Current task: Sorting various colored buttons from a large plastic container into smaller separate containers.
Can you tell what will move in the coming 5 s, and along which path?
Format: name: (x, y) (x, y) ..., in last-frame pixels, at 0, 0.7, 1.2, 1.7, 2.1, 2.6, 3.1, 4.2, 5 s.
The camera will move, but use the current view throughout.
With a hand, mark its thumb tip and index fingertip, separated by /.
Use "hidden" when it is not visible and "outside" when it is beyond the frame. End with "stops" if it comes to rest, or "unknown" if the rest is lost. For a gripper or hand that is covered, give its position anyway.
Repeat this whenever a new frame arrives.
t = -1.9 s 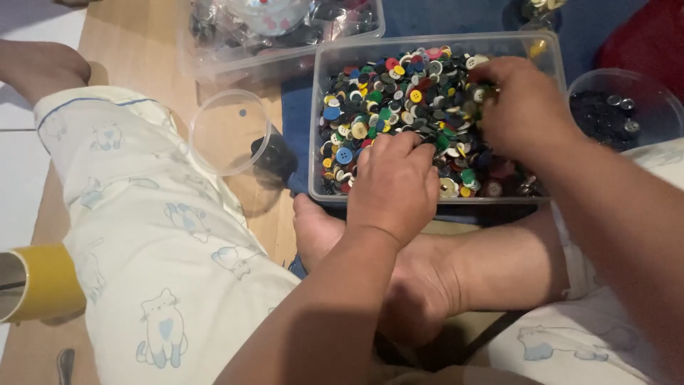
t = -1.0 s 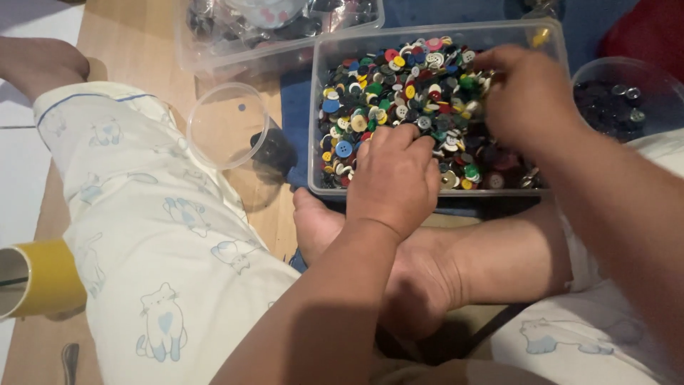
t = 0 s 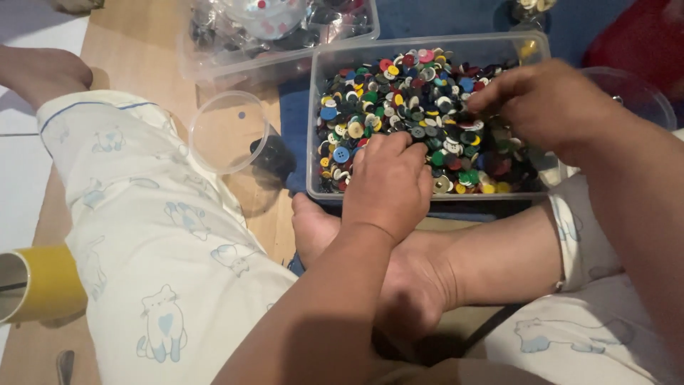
left hand: (425, 170)/(422, 159) (424, 170)/(422, 153) (424, 171)/(422, 153) (426, 171)/(422, 152) (426, 172)/(423, 155) (425, 171)/(425, 153) (424, 171)/(421, 154) (426, 174)/(425, 153) (451, 125)/(445, 115)
right hand: (506, 114)/(472, 111) (486, 99)/(463, 79) (508, 89)/(482, 76) (471, 113)/(473, 106) (512, 66)/(504, 64) (526, 75)/(524, 60) (442, 96)/(446, 88) (507, 109)/(504, 111) (461, 122)/(454, 118)

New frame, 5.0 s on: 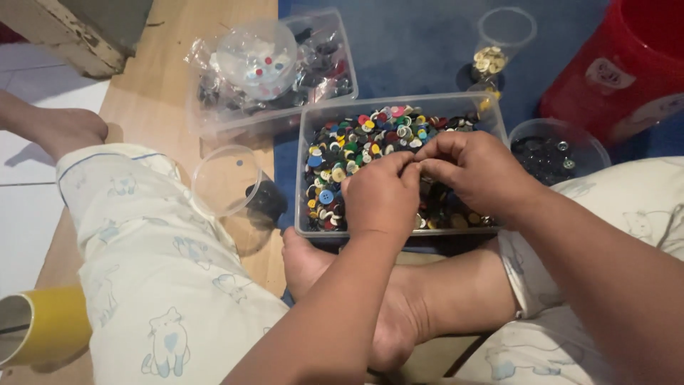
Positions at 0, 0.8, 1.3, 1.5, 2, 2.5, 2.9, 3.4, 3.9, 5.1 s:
black button: (415, 161) (216, 157) hidden hidden hidden hidden hidden hidden hidden hidden
left hand: (416, 171)/(412, 163) (213, 167)/(211, 170) (300, 175)/(301, 157) (317, 190)/(319, 176) (341, 188)/(341, 174) (390, 180)/(385, 174) (311, 177)/(306, 169) (324, 174)/(314, 166) (336, 158)/(334, 152) (390, 169)/(393, 156)
right hand: (423, 169)/(418, 165) (418, 207)/(398, 183) (400, 226)/(376, 213) (403, 214)/(382, 200) (411, 189)/(396, 187) (418, 179)/(408, 178) (407, 181)/(397, 183) (408, 185)/(397, 187) (407, 183)/(397, 185) (404, 174)/(394, 163)

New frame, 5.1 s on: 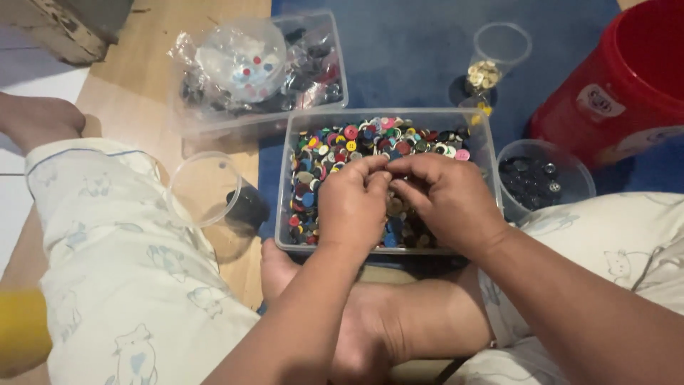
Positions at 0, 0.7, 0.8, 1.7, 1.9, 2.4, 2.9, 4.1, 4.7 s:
small dark button: (386, 171) (389, 172) (388, 176) (331, 177) (353, 170) (411, 165) hidden hidden hidden
left hand: (385, 183)/(388, 169) (381, 177)/(385, 176) (374, 176)/(380, 175) (317, 154)/(326, 156) (349, 164)/(358, 165) (372, 187)/(376, 165) (356, 197)/(328, 184) (299, 192)/(314, 177) (301, 206)/(309, 196)
right hand: (398, 189)/(388, 176) (402, 187)/(392, 170) (402, 187)/(391, 170) (397, 185)/(387, 171) (390, 184)/(380, 163) (438, 173)/(429, 157) (546, 156)/(542, 157) (383, 219)/(372, 210) (409, 197)/(397, 187)

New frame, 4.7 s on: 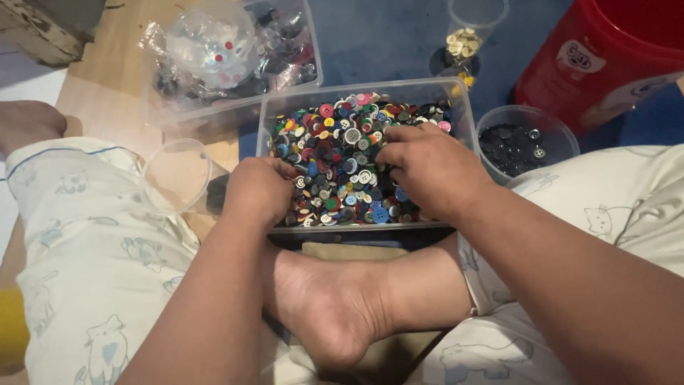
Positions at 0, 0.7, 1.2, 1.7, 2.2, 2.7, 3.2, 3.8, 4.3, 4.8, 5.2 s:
white four-hole button: hidden hidden (309, 152) (322, 154) (368, 144) (373, 149) (373, 149) hidden hidden hidden hidden
left hand: (287, 189)/(295, 179) (291, 183)/(287, 188) (301, 158)/(304, 158) (332, 160)/(335, 157) (369, 155)/(378, 144) (376, 167)/(364, 130) (370, 169)/(326, 159) (297, 180)/(297, 186) (302, 190)/(301, 197) (308, 184)/(308, 191) (334, 142)/(340, 141)
right hand: (395, 172)/(382, 162) (387, 173)/(377, 165) (384, 170)/(374, 164) (378, 166)/(369, 156) (380, 158)/(370, 153) (387, 158)/(386, 156) (442, 127)/(431, 114) (528, 114)/(545, 123) (528, 115)/(541, 126) (534, 107)/(533, 105) (514, 105)/(511, 105)

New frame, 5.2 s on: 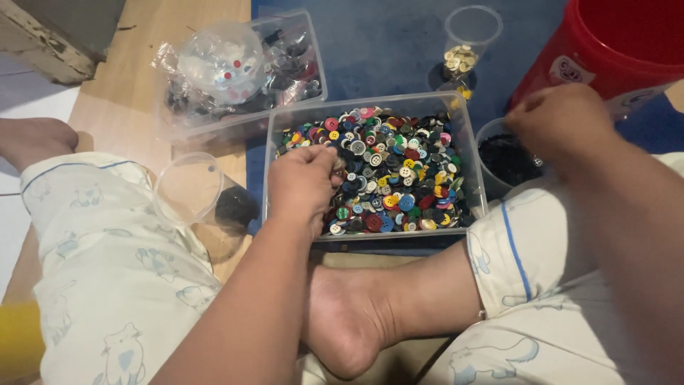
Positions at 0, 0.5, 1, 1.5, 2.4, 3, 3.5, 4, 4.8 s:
left hand: (332, 153)/(338, 152) (380, 170)/(380, 165) (376, 162)/(378, 157) (330, 154)/(330, 150) (293, 179)/(293, 175) (302, 178)/(302, 188) (303, 166)/(301, 167) (300, 183)/(294, 178) (314, 171)/(305, 171)
right hand: (506, 116)/(503, 116) (395, 174)/(384, 162) (395, 164)/(390, 153) (390, 161)/(380, 142) (508, 130)/(502, 122) (491, 141)/(486, 135) (471, 139)/(465, 139) (461, 147)/(454, 146) (457, 149)/(450, 147)

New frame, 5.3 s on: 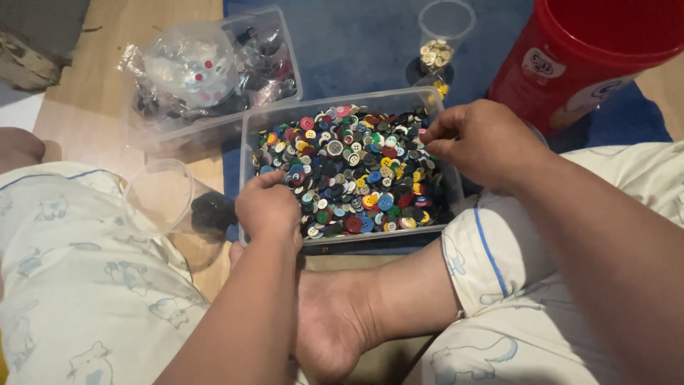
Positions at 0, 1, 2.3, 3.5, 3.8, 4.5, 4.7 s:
left hand: (277, 189)/(281, 173) (293, 163)/(302, 160) (275, 186)/(271, 180) (338, 224)/(331, 217) (316, 205)/(317, 208) (328, 192)/(331, 190) (315, 170)/(319, 170)
right hand: (436, 150)/(430, 148) (437, 154)/(430, 152) (500, 130)/(478, 116) (400, 195)/(386, 196) (403, 192)/(385, 192) stops

